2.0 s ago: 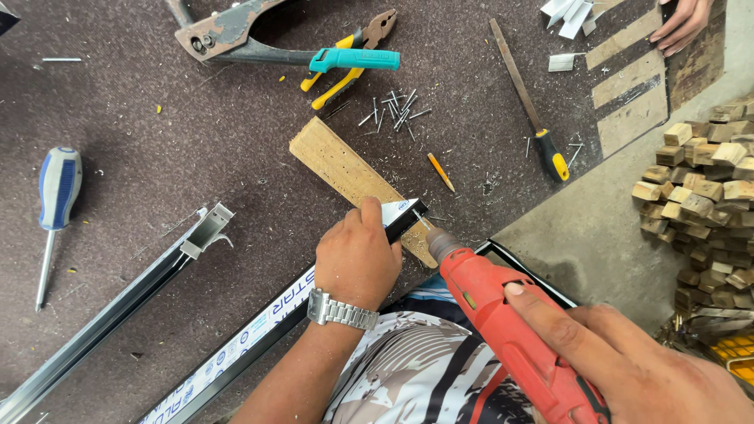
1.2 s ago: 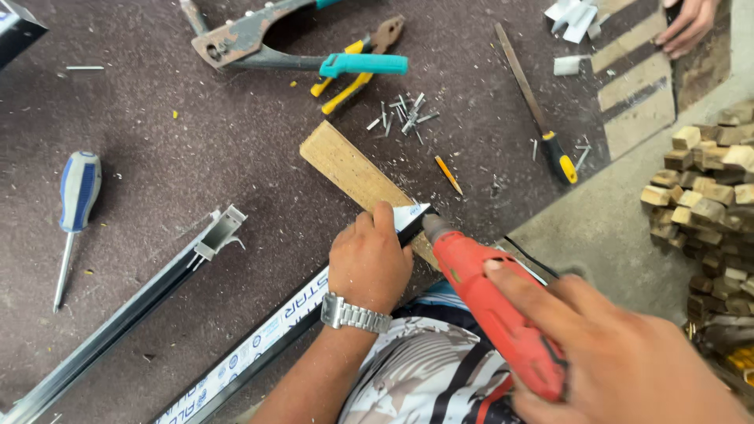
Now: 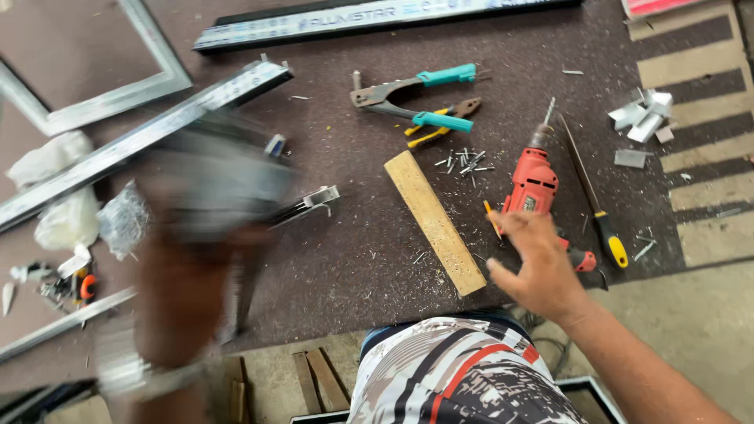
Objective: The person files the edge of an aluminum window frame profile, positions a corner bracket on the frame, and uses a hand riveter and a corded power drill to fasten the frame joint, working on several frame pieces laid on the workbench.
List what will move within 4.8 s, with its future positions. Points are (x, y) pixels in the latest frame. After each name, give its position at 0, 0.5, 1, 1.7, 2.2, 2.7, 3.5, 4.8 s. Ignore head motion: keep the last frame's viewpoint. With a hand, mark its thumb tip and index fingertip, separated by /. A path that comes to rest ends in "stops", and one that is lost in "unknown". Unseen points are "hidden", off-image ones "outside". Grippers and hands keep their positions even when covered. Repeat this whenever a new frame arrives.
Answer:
red corded power drill: (533, 191) (531, 188) (531, 188) (531, 188) (531, 188) (510, 203) (545, 362) (552, 358)
black mitered aluminum profile with white ALUMSTAR film: (218, 183) (214, 340) (255, 350) (299, 288) (315, 274) (325, 278) (309, 277) (304, 273)
right hand: (493, 266)/(495, 215) (454, 290)/(429, 254) (505, 314)/(477, 285) (467, 250)/(449, 227) (478, 260)/(457, 223) (506, 245)/(535, 184) outside/(605, 374) outside/(606, 357)

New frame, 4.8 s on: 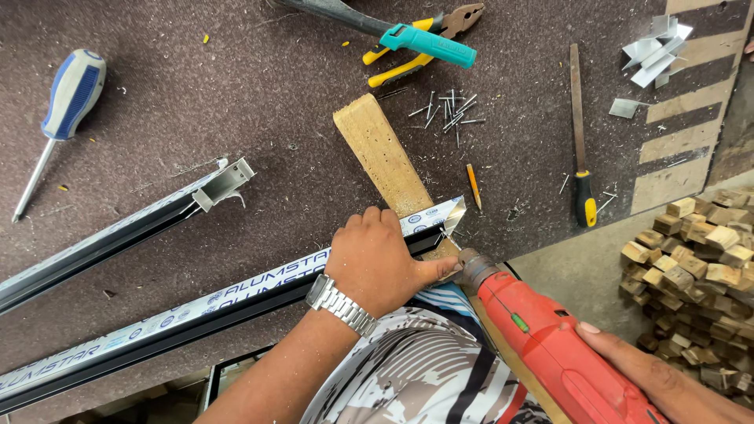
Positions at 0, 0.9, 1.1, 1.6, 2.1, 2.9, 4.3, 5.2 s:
red corded power drill: (551, 347) (551, 347) (549, 346) (549, 336) (554, 324) (566, 307) (661, 280) (592, 286)
black mitered aluminum profile with white ALUMSTAR film: (224, 309) (227, 305) (228, 304) (233, 302) (228, 306) (230, 302) (213, 313) (248, 285)
left hand: (456, 269)/(386, 234) (456, 267)/(387, 240) (455, 266)/(386, 239) (429, 262)/(389, 236) (415, 252)/(392, 231) (406, 246)/(391, 231) (417, 256)/(386, 230) (409, 238)/(367, 182)
right hand: (606, 417)/(586, 327) outside/(585, 337) outside/(584, 337) (606, 405)/(597, 316) (602, 386)/(592, 291) (608, 391)/(567, 298) (720, 320)/(674, 251) (628, 309)/(590, 249)

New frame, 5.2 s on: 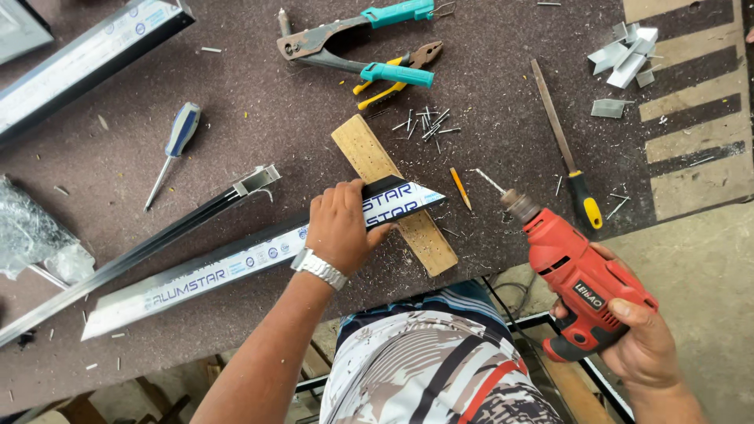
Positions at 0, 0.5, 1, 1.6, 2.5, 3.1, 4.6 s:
red corded power drill: (575, 277) (532, 317) (509, 348) (481, 350) (472, 349) (489, 348) (494, 337)
black mitered aluminum profile with white ALUMSTAR film: (262, 253) (244, 260) (249, 263) (242, 263) (240, 263) (243, 260) (251, 254)
left hand: (396, 231)/(361, 184) (384, 209)/(375, 178) (421, 222)/(424, 194) (432, 234)/(411, 206) (438, 229)/(409, 211) (415, 226)/(420, 193) (417, 225)/(429, 186)
right hand: (620, 303)/(588, 249) (556, 380)/(569, 307) (513, 402)/(549, 334) (484, 411)/(511, 327) (477, 411)/(502, 328) outside/(526, 335) (504, 414)/(525, 324)

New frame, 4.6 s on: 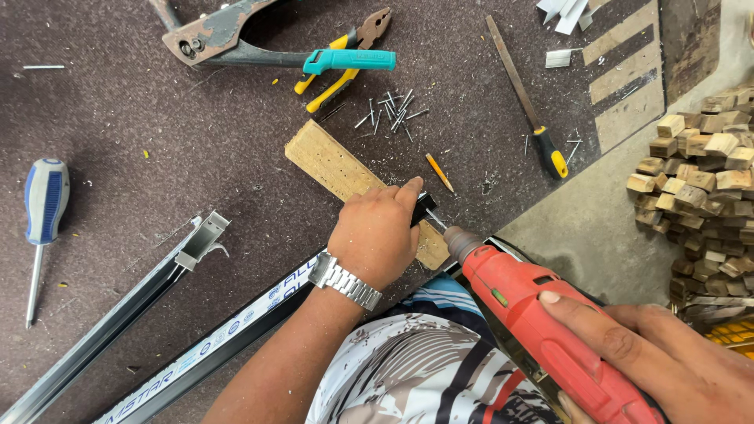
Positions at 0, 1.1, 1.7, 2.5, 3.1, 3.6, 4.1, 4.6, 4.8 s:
red corded power drill: (536, 320) (541, 310) (519, 292) (578, 301) (548, 327) (543, 323) (545, 324) (559, 304) (566, 283)
black mitered aluminum profile with white ALUMSTAR film: (236, 330) (241, 335) (248, 338) (229, 351) (228, 349) (224, 347) (221, 350) (221, 349) (213, 353)
left hand: (415, 227)/(415, 181) (413, 225)/(421, 172) (417, 231)/(425, 177) (422, 207)/(418, 179) (419, 208)/(412, 196) (418, 207)/(413, 201) (420, 208)/(414, 202) (420, 227)/(419, 192) (420, 226)/(419, 187)
right hand: (571, 390)/(565, 302) (587, 401)/(518, 314) (573, 382)/(505, 300) (608, 348)/(606, 282) (569, 397)/(574, 303) (564, 391)/(563, 295) (571, 383)/(566, 292) (602, 377)/(566, 272) (637, 353)/(569, 243)

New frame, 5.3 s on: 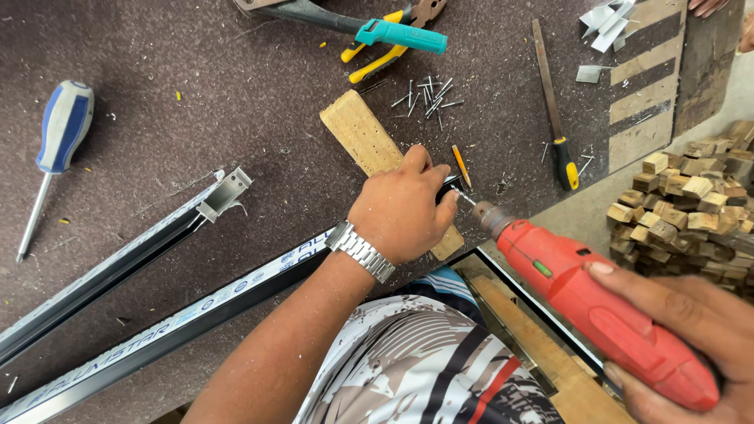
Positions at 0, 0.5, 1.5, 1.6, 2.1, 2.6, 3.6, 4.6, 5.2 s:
red corded power drill: (589, 300) (576, 313) (573, 293) (571, 294) (560, 299) (555, 299) (617, 287) (495, 158) (495, 161)
black mitered aluminum profile with white ALUMSTAR film: (218, 309) (216, 311) (221, 308) (220, 306) (227, 307) (229, 305) (227, 310) (219, 274) outside
left hand: (456, 199)/(443, 177) (451, 200)/(446, 178) (441, 216)/(446, 169) (441, 215)/(447, 169) (439, 215)/(447, 165) (441, 217)/(448, 165) (440, 223)/(450, 171) (267, 297)/(255, 248) (8, 238)/outside
right hand: (619, 366)/(608, 267) (596, 378)/(595, 288) (606, 360)/(584, 248) (603, 359)/(588, 248) (585, 373)/(578, 258) (591, 390)/(555, 272) (586, 346)/(536, 250) (472, 212)/(513, 139) (460, 191)/(497, 124)

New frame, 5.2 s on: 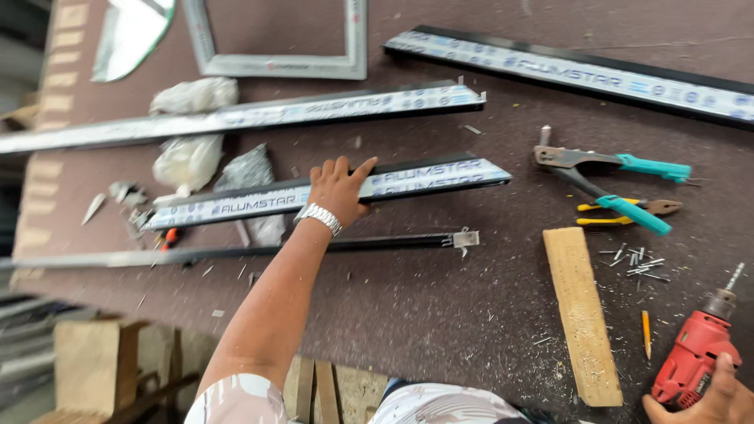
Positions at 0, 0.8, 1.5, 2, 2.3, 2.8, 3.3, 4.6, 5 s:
red corded power drill: (697, 353) (702, 358) (708, 373) (710, 373) (719, 376) (724, 378) (720, 375) hidden outside
black mitered aluminum profile with white ALUMSTAR film: (330, 192) (345, 203) stops
black mitered aluminum profile with white ALUMSTAR film: (583, 77) (594, 93) (501, 308) (443, 319) (490, 329) (556, 329) (507, 330) (453, 339) (447, 335)
left hand: (367, 211)/(375, 158) (576, 100)/(608, 41) (446, 332)/(448, 311) (391, 329)/(403, 310) (497, 367)/(484, 301) (598, 328)/(555, 339) (572, 350)/(564, 306) (548, 381)/(545, 343) (559, 377)/(542, 337)
right hand: (643, 367)/(711, 317) (649, 385)/(737, 333) (657, 395)/(737, 363) (655, 399)/(741, 361) (664, 390)/outside (668, 393)/outside (660, 396)/outside unknown

